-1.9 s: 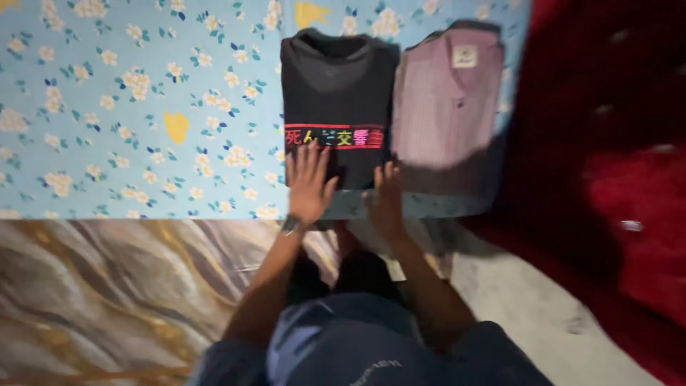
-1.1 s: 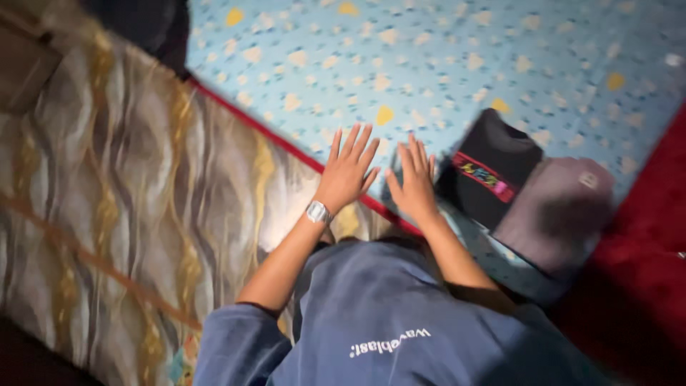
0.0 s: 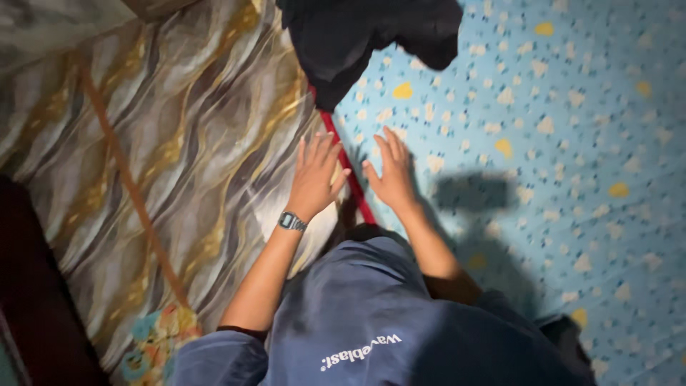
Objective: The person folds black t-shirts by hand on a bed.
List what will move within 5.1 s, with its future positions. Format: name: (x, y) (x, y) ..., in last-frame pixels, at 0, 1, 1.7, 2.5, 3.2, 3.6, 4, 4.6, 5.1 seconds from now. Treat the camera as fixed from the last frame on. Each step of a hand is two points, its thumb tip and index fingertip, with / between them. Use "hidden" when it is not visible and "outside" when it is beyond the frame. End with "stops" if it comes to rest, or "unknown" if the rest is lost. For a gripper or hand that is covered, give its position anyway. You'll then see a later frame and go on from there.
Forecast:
black t-shirt with colorful dragon print: (354, 32) outside outside outside (423, 23) (404, 14) (399, 18) (430, 64) (440, 87)
left hand: (347, 172)/(339, 145) (313, 47)/(313, 25) (319, 26)/outside (360, 6)/outside (418, 90)/(439, 77) (402, 77)/(422, 74) (377, 120)/(396, 122) (405, 93)/(432, 101) (399, 130)/(419, 142)
right hand: (367, 163)/(377, 136) (347, 61)/(347, 54) (331, 38)/(333, 32) (406, 61)/(415, 56) (435, 81)/(434, 66) (420, 57)/(431, 36) (403, 25)/outside (439, 66)/(460, 33) (458, 56)/(469, 32)

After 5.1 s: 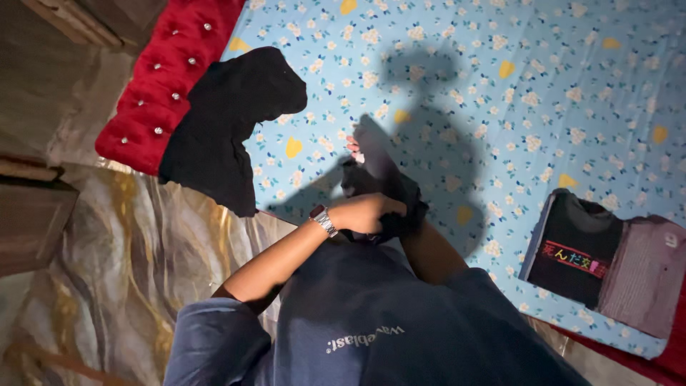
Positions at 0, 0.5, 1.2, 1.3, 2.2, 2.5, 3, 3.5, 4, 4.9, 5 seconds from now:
black t-shirt with colorful dragon print: (381, 182) (338, 167) (351, 163) (351, 160) (351, 169) (358, 157) (358, 167) (366, 171) (376, 174) (392, 140) (396, 138)
left hand: (384, 225)/(404, 219) (281, 120)/(279, 109) (319, 146)/(323, 135) (343, 139)/(347, 126) (361, 137)/(347, 121) (335, 135)/(322, 134) (373, 129)/(381, 135) (385, 173)/(400, 165) (368, 180)/(391, 163) (303, 185)/(309, 178) (309, 183)/(316, 179)
right hand: (361, 150)/(351, 133) (351, 168)/(343, 161) (352, 135)/(357, 131) (354, 135)/(359, 134) (369, 125)/(369, 125) (397, 130)/(394, 124) (386, 124)/(386, 112) (391, 176)/(407, 161) (387, 139)/(390, 119) (548, 61)/(537, 52) (552, 59)/(544, 47)

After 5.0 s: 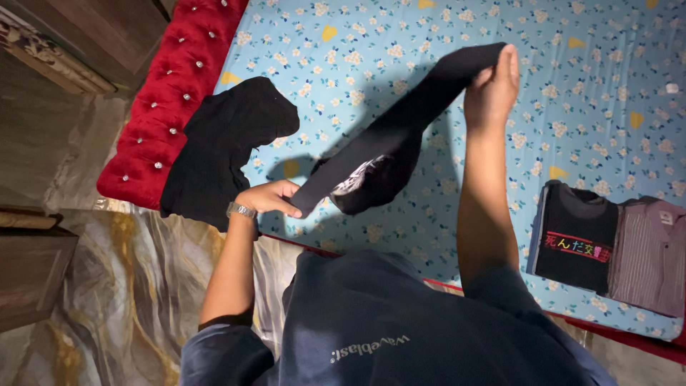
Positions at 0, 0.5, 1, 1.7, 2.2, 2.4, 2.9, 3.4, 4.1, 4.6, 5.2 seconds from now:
black t-shirt with colorful dragon print: (375, 157) (344, 170) (337, 150) (324, 149) (334, 146) (338, 147) (321, 140) (351, 176) (349, 181) (349, 183) (354, 183)
left hand: (299, 216)/(306, 210) (345, 167)/(350, 127) (355, 164)/(328, 93) (298, 119)/(261, 71) (304, 97)/(290, 61) (340, 106)/(348, 74) (301, 93)/(303, 69) (328, 164)/(334, 162) (338, 160)/(327, 158) (343, 156)/(350, 137) (312, 155)/(302, 155)
right hand: (512, 53)/(501, 42) (379, 145)/(379, 136) (339, 164)/(330, 155) (376, 182)/(365, 174) (438, 182)/(433, 180) (382, 193)/(389, 177) (360, 176)/(363, 165) (369, 136)/(352, 138) (374, 161)/(378, 145) (366, 164)/(368, 154) (400, 164)/(391, 145)

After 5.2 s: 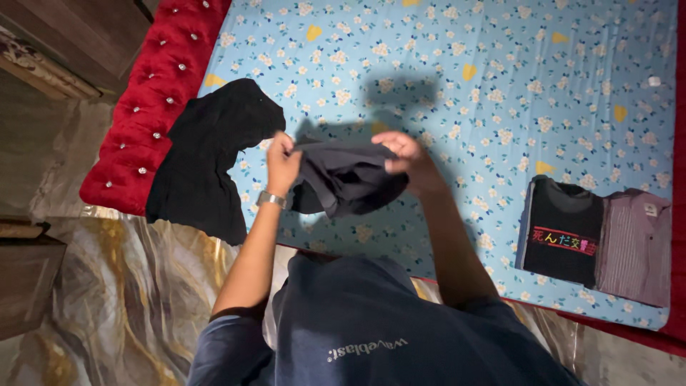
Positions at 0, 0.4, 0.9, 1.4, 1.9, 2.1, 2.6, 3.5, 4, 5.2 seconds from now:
black t-shirt with colorful dragon print: (345, 177) (346, 156) (347, 150) (348, 151) (334, 164) (334, 158) (333, 180) (290, 128) (308, 121) (294, 146)
left hand: (300, 150)/(290, 150) (264, 143)/(264, 137) (247, 136)/(246, 132) (241, 129)/(243, 139) (218, 165)/(219, 151) (204, 155)/(202, 144) (206, 129)/(204, 121) (100, 148)/(114, 135) (143, 156)/(153, 157) (130, 211)/(135, 191)
right hand: (389, 156)/(379, 136) (439, 131)/(433, 111) (474, 120)/(471, 106) (460, 126)/(453, 123) (454, 129)/(448, 128) (450, 131)/(445, 131) (435, 192)/(430, 185) (453, 8)/outside outside outside

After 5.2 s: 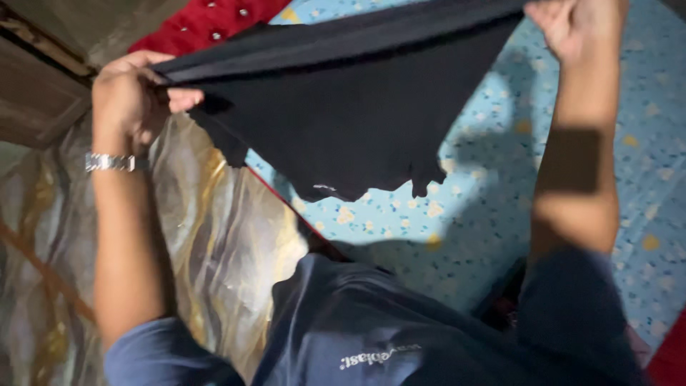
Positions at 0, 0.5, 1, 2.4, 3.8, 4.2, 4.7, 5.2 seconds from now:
black t-shirt with colorful dragon print: (348, 107) (317, 72) (360, 112) (406, 167) (415, 189) (415, 189) (415, 189) (429, 217)
left hand: (154, 80)/(171, 63) (152, 86)/(171, 63) (324, 229)/(339, 209) (420, 311)/(422, 292) (394, 333)/(399, 318) (331, 253)/(333, 250) (294, 203)/(290, 194) (297, 228)/(293, 232)

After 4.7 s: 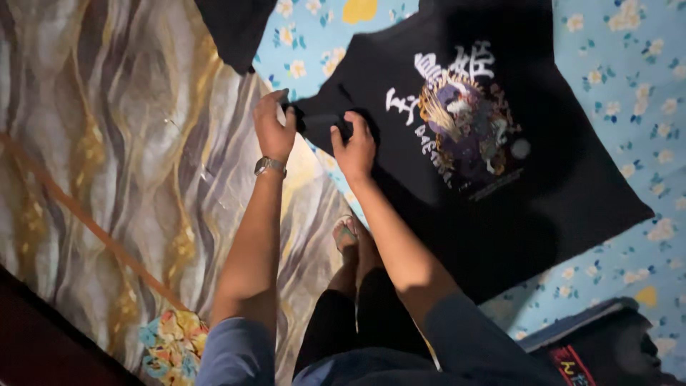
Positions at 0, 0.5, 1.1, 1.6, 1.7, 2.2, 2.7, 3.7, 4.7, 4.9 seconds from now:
black t-shirt with colorful dragon print: (482, 145) (489, 170) (468, 174) (463, 158) (465, 148) (469, 133) (476, 133) (462, 139) (462, 139) (455, 131)
left hand: (288, 109)/(283, 95) (290, 146)/(285, 150) (267, 190)/(264, 178) (270, 163)/(268, 161) (280, 154)/(276, 140) (296, 117)/(297, 117) (285, 122)/(284, 128) (298, 84)/(298, 79) outside outside
right hand: (337, 127)/(347, 116) (336, 193)/(348, 174) (336, 221)/(343, 214) (323, 225)/(334, 219) (360, 237)/(374, 238) (450, 282)/(452, 283) (460, 289)/(467, 296) (478, 243)/(493, 246) (577, 35)/(592, 28) outside

